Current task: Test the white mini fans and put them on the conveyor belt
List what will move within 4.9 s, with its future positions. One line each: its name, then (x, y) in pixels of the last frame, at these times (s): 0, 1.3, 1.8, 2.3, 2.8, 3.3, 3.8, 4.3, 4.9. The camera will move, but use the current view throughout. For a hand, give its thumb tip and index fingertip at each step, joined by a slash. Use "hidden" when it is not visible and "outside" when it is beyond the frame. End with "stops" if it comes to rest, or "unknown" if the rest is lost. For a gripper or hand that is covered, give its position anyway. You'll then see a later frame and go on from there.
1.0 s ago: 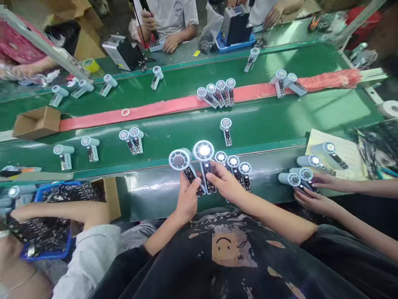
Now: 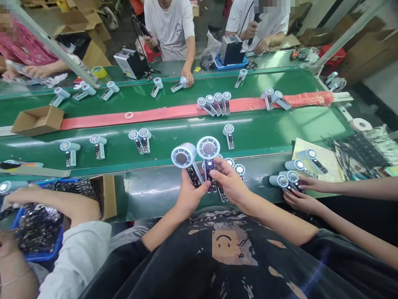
white mini fan: (188, 164) (182, 165) (194, 144) (205, 107) stops
white mini fan: (209, 159) (201, 159) (202, 137) (211, 103) stops
white mini fan: hidden hidden (209, 179) (209, 179) (209, 179) (205, 181) (197, 179) (189, 183) (195, 180)
white mini fan: hidden hidden (220, 186) (220, 186) (220, 186) (222, 189) (229, 176) (218, 182) (221, 177)
left hand: (211, 180)/(197, 169) (193, 174)/(190, 166) (206, 159)/(197, 145) (178, 208)/(176, 202) (209, 192)/(203, 185) (203, 193)/(201, 186) (199, 193)/(201, 181) (198, 203)/(200, 183) (204, 203)/(205, 184)
right hand: (207, 173)/(209, 161) (200, 172)/(197, 163) (198, 160)/(201, 144) (203, 106)/(205, 105) (224, 179)/(225, 171) (225, 201)/(223, 194) (224, 189)/(222, 182) (212, 198)/(213, 176) (216, 191)/(215, 174)

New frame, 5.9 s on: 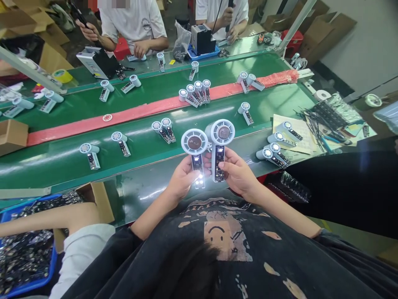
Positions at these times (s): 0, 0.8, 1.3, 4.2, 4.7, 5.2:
white mini fan: (196, 154) (191, 158) (194, 165) hidden hidden (229, 182)
white mini fan: (220, 145) (214, 151) (218, 157) hidden hidden outside
left hand: (204, 171)/(206, 160) (200, 177)/(201, 162) (203, 184)/(205, 166) unknown
right hand: (215, 164)/(213, 150) (211, 168)/(209, 153) (214, 174)/(213, 155) unknown

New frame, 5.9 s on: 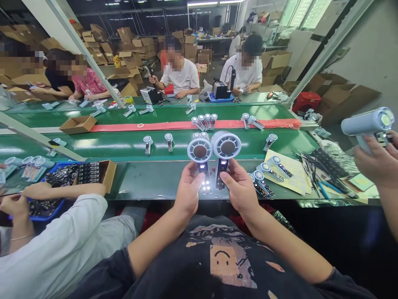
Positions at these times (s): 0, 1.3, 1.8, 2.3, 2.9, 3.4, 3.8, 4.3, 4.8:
white mini fan: (201, 162) (202, 163) (207, 163) (202, 159) (183, 153) (172, 155) (177, 175) (178, 166) (180, 121)
white mini fan: (224, 158) (224, 161) (228, 158) (221, 153) (196, 146) (182, 152) (186, 178) (187, 165) (186, 121)
left hand: (205, 173)/(197, 163) (203, 175)/(198, 165) (209, 172)/(201, 163) (207, 174)/(197, 162) (189, 167)/(182, 160) (177, 166)/(175, 164) (179, 188)/(182, 187) (165, 180)/(167, 184) (169, 170)/(168, 172)
right hand: (219, 174)/(221, 156) (219, 176)/(225, 160) (224, 167)/(227, 158) (218, 168)/(222, 154) (196, 163)/(201, 152) (181, 167)/(186, 160) (184, 195)/(190, 185) (186, 179)/(188, 171) (183, 127)/(187, 127)

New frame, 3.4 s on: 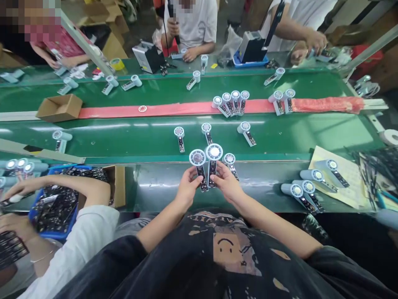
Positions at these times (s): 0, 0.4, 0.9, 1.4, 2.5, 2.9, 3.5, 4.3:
white mini fan: (200, 166) (198, 177) (200, 167) (195, 100) stops
white mini fan: (213, 161) (208, 179) (210, 165) (203, 99) (205, 102) stops
white mini fan: (180, 137) (180, 137) (180, 137) (180, 137) (190, 170) (187, 180) (188, 176) (195, 171)
white mini fan: (207, 132) (207, 132) (207, 132) (207, 132) (215, 169) (213, 178) (220, 175) (220, 172)
left hand: (204, 176)/(197, 167) (201, 190)/(201, 185) (183, 180)/(184, 181) (188, 171)/(185, 170) (190, 178)/(190, 177) (189, 186)/(187, 187) (193, 183)/(190, 183) (197, 182)/(197, 175)
right hand: (209, 176)/(211, 161) (206, 196)/(210, 183) (208, 179)/(209, 168) (197, 108)/(201, 107) (213, 177)/(211, 171) (217, 187)/(216, 179) (224, 184)/(223, 177) (219, 183)/(220, 180)

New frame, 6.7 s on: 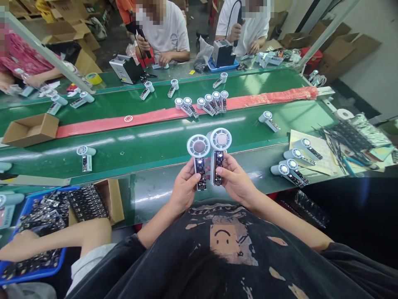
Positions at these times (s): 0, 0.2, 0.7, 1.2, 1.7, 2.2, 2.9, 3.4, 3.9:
white mini fan: (199, 157) (201, 158) (197, 161) (206, 159) (225, 163) (228, 165) (217, 177) (205, 198) (204, 197)
white mini fan: (219, 152) (220, 152) (219, 155) (228, 152) (245, 157) (249, 156) (246, 168) (246, 186) (245, 186)
left hand: (202, 173)/(201, 157) (204, 174)/(201, 158) (205, 175)/(202, 163) (217, 175)/(214, 160) (237, 177)/(228, 163) (244, 181)/(232, 165) (226, 188)/(219, 184) (207, 208)/(203, 204) (205, 206)/(199, 200)
right hand: (215, 169)/(216, 154) (214, 169)/(216, 155) (213, 172)/(217, 156) (228, 171)/(226, 153) (245, 174)/(242, 157) (254, 177)/(245, 158) (250, 180)/(242, 173) (251, 193)/(248, 188) (250, 192)/(248, 188)

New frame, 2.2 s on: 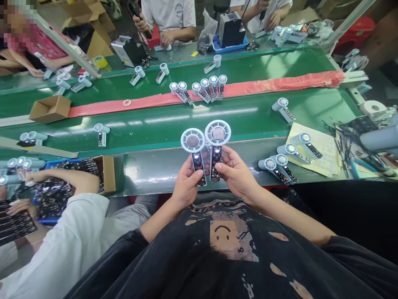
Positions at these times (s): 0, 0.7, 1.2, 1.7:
white mini fan: (195, 152) (197, 164) (190, 184) (189, 182)
white mini fan: (216, 145) (226, 159) (233, 178) (232, 177)
left hand: (204, 168)/(203, 153) (202, 175)/(199, 171) (190, 192)/(188, 188) (189, 190)/(185, 185)
right hand: (214, 165)/(216, 147) (226, 171)/(223, 163) (236, 185)/(236, 180) (235, 184)/(235, 179)

